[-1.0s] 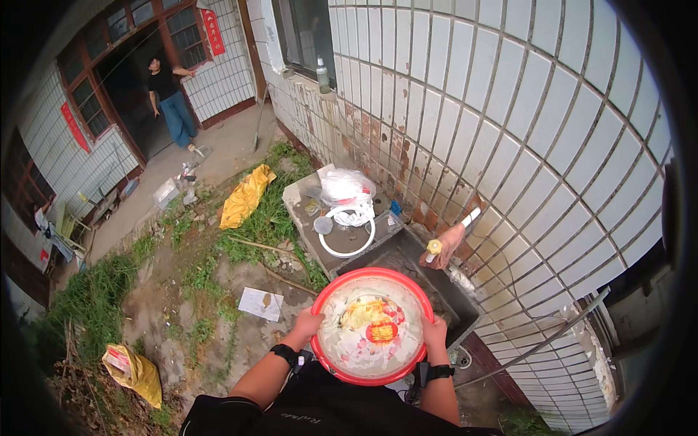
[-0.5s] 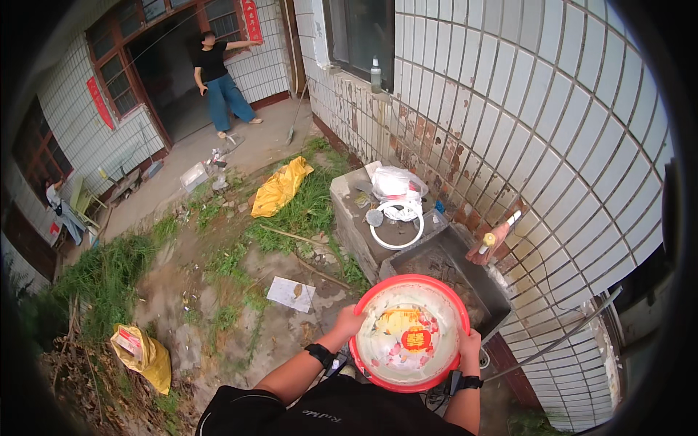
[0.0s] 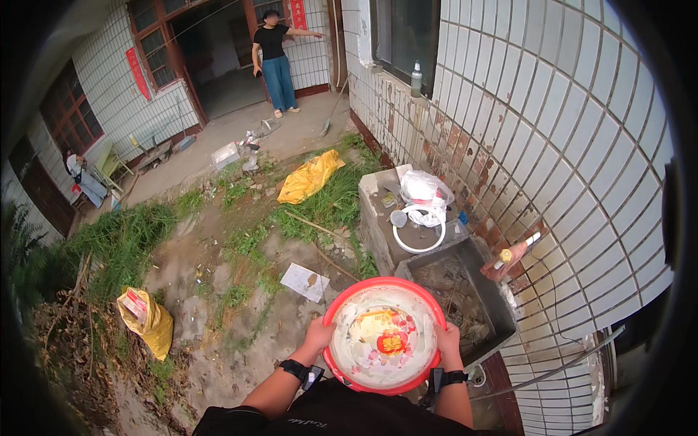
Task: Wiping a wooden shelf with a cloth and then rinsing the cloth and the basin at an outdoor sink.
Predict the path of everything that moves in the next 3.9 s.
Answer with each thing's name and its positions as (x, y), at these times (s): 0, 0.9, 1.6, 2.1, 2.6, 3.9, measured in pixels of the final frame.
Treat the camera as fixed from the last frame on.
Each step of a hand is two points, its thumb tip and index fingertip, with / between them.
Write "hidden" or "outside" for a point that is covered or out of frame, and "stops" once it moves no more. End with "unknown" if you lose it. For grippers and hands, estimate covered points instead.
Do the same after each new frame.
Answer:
red-rimmed patterned basin: (384, 335) (305, 289) (230, 215) (215, 168) (221, 132) (249, 78)
left hand: (330, 319)/(332, 317) (258, 281)/(262, 280) (197, 225)/(200, 226) (189, 177)/(192, 177) (199, 138)/(201, 138) (232, 82)/(234, 82)
right hand: (432, 320)/(430, 323) (355, 266)/(355, 269) (262, 190)/(263, 193) (243, 148)/(243, 151) (246, 119)/(245, 121) (266, 72)/(265, 74)

